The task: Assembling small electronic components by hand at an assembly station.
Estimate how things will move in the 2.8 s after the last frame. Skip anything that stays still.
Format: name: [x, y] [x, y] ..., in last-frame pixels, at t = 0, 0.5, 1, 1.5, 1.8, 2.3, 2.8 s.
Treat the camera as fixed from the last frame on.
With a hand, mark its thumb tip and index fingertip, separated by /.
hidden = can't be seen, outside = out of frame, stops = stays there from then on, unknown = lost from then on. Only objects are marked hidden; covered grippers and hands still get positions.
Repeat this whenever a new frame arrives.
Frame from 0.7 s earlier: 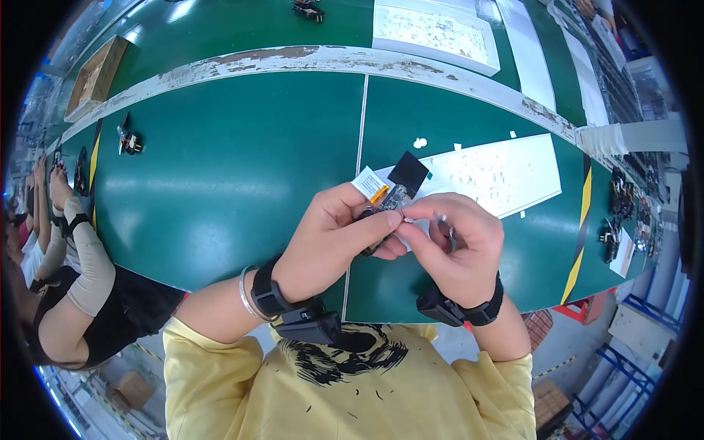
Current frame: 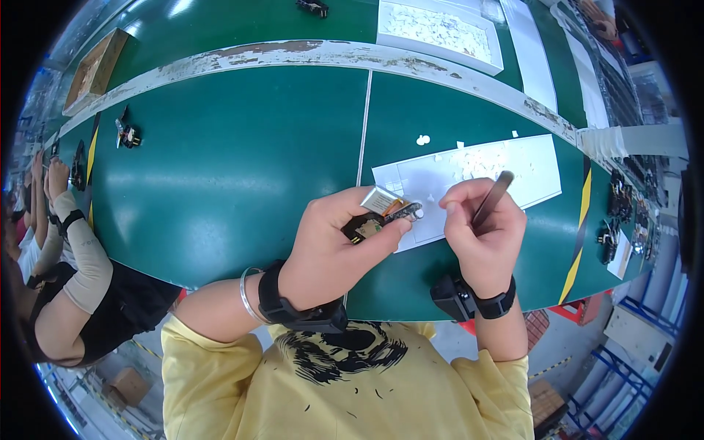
small circuit board assembly with battery and display: [383, 213] [387, 205] [405, 215] [409, 208] [404, 211] [212, 131] [122, 134]
metal tweezers: [491, 200] [484, 205] [463, 224] [414, 268] [416, 245] [562, 215] [551, 162]
long shallow white tray of small white pieces: [468, 181] [468, 181] [468, 181] [468, 181] [468, 181] [468, 181] [454, 173]
left hand: [399, 229]/[403, 218] [399, 225]/[407, 212] [394, 235]/[414, 213] [399, 238]/[420, 207] [392, 248]/[406, 216] [189, 132]/[208, 132] [149, 168]/[137, 145]
right hand: [444, 215]/[445, 207] [442, 212]/[447, 206] [423, 225]/[423, 210] [424, 228]/[419, 222] [421, 224]/[429, 224] [558, 209]/[556, 202] [536, 175]/[556, 166]

